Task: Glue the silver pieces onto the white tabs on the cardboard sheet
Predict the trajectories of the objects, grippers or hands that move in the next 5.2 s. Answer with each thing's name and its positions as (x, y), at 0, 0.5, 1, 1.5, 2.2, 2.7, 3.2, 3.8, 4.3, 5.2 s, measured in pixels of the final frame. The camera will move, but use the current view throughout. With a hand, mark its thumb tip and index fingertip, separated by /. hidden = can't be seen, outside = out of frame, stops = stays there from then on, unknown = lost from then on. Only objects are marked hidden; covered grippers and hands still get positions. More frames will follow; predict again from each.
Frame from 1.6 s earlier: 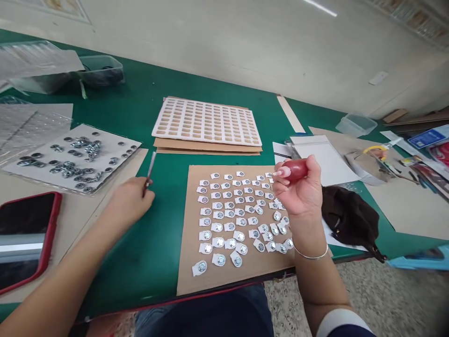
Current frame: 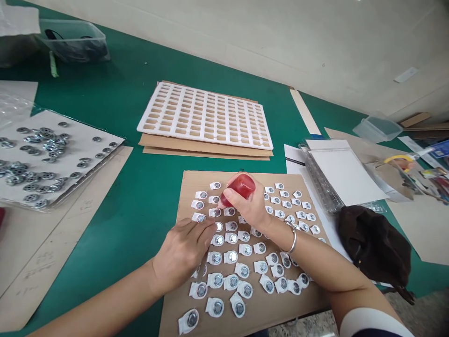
red squeeze glue bottle: (239, 189) (234, 196) (230, 199) (230, 199) (232, 197) (235, 193) (238, 197) (236, 201) (262, 202) (251, 208)
metal tweezers: (206, 251) (207, 257) (207, 264) (207, 265) (206, 266) (206, 264) (205, 262) (202, 257) (199, 247) (199, 248)
right hand: (211, 195)/(215, 190) (202, 208)/(209, 196) (198, 213)/(206, 201) (197, 214)/(205, 202) (200, 207)/(207, 199) (203, 204)/(212, 196) (205, 206)/(214, 197) (202, 214)/(212, 202) (232, 203)/(237, 191) (223, 211)/(229, 203)

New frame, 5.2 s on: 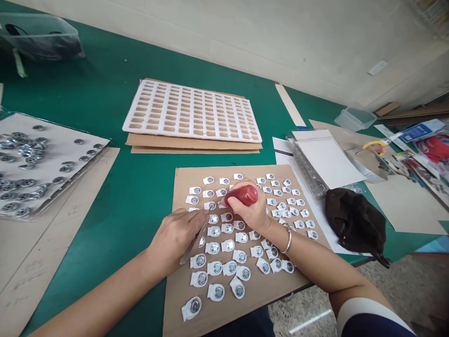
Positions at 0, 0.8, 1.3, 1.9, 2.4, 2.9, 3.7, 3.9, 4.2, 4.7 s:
red squeeze glue bottle: (242, 196) (239, 204) (238, 205) (238, 205) (237, 205) (237, 204) (240, 187) (235, 193) (229, 201) (226, 206)
metal tweezers: (196, 239) (196, 238) (196, 237) (195, 236) (192, 231) (192, 231) (194, 268) (197, 270) (203, 276) (204, 278)
right hand: (216, 202)/(221, 194) (212, 212)/(217, 200) (210, 215)/(216, 201) (210, 215)/(216, 202) (209, 216)/(214, 201) (211, 213)/(216, 200) (211, 191)/(218, 185) (202, 203)/(211, 193) (193, 217)/(205, 201) (192, 222)/(203, 206)

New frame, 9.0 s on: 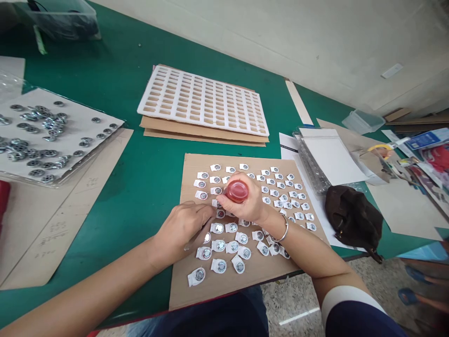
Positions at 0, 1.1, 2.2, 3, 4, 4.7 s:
red squeeze glue bottle: (236, 192) (237, 192) (237, 192) (239, 186) (268, 169) (239, 198)
metal tweezers: hidden (196, 223) (195, 222) (195, 222) (206, 255) (212, 268)
right hand: (206, 202)/(213, 190) (204, 203)/(214, 191) (205, 201)/(215, 190) (208, 192)/(220, 184) (247, 159)/(245, 166) (205, 212)/(215, 198)

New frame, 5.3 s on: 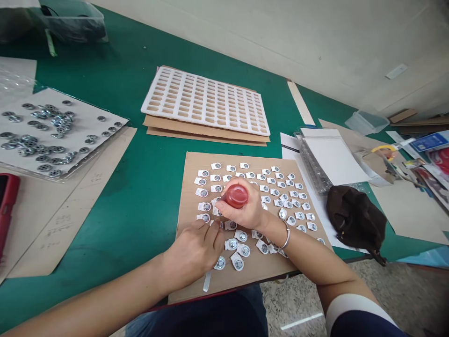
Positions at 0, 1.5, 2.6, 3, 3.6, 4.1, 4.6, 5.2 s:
metal tweezers: (210, 264) (209, 262) (208, 262) (207, 260) (207, 260) (207, 259) (206, 258) (203, 256)

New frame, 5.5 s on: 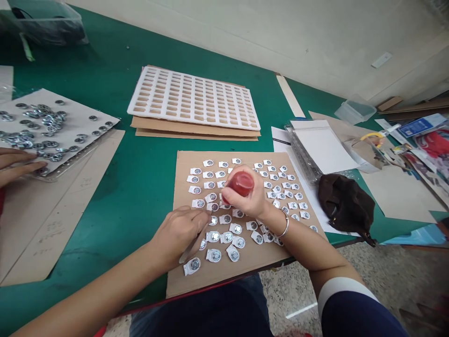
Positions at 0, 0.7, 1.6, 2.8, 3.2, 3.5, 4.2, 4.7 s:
red squeeze glue bottle: (239, 185) (231, 189) (230, 192) (228, 194) (227, 194) (228, 194) (251, 165) (266, 152)
metal tweezers: (194, 242) (193, 237) (188, 228) (186, 225) (186, 224) (186, 225) (171, 218) (225, 313)
left hand: (191, 227)/(197, 228) (192, 225)/(195, 228) (192, 221)/(195, 222) (192, 219)/(196, 224) (194, 218)/(197, 224) (194, 218)/(197, 224) (185, 218)/(183, 216) (232, 310)/(240, 311)
right hand: (207, 195)/(215, 186) (201, 202)/(208, 191) (198, 205)/(208, 194) (195, 207)/(205, 196) (194, 207)/(204, 194) (196, 206)/(205, 194) (232, 155)/(228, 161) (256, 136)/(240, 144)

